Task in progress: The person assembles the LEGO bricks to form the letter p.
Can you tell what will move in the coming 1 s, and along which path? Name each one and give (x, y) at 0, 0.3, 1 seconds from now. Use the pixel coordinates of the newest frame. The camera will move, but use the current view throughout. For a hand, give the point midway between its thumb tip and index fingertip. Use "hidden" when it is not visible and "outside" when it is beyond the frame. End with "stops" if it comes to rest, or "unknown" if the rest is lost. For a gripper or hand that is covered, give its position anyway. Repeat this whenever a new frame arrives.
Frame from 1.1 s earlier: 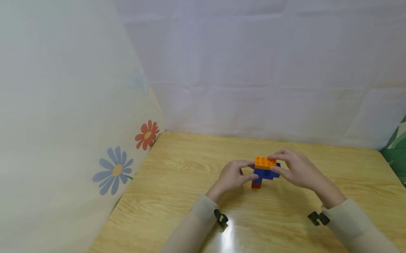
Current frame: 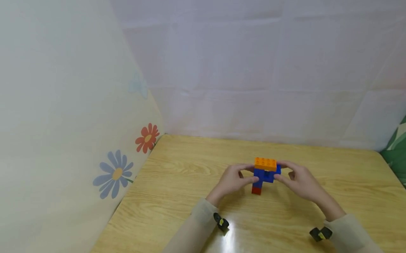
LEGO letter P of blue, orange and red bricks: (264, 174) (265, 177) (260, 186)
right hand: (260, 168) (261, 166) (254, 178)

